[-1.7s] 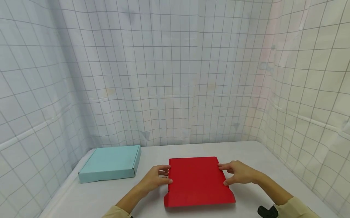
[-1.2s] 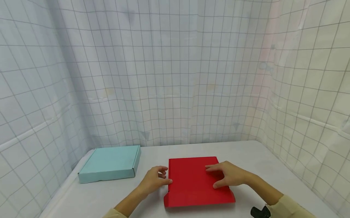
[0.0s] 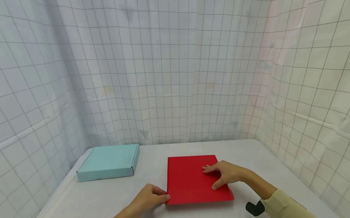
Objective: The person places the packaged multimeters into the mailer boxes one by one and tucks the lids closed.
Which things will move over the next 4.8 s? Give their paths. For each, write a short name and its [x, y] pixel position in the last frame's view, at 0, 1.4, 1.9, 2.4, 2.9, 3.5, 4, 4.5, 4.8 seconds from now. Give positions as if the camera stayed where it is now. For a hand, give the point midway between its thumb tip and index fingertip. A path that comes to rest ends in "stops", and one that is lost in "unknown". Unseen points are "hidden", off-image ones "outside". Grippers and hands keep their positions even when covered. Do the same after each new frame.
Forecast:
left hand: [162, 195] [164, 195] [163, 196] [163, 193] [170, 183] [171, 185] stops

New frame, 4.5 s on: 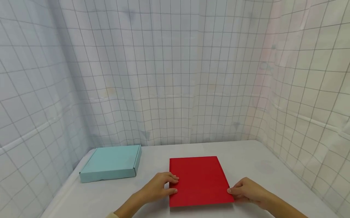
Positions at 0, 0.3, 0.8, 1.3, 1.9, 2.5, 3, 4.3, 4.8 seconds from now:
left hand: [173, 186] [173, 186] [174, 186] [169, 183] [168, 191] [168, 191] [169, 192] [167, 183] [170, 180]
right hand: [222, 193] [222, 194] [223, 194] [220, 188] [220, 190] [218, 191] [217, 190] [218, 178] [221, 175]

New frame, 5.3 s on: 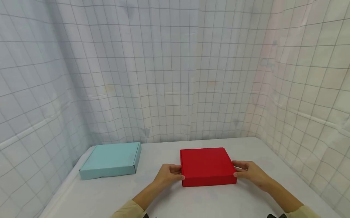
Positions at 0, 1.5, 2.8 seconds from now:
red mailer box: [207, 167] [227, 157] [237, 155]
left hand: [178, 170] [200, 160] [212, 158]
right hand: [227, 167] [246, 158] [256, 157]

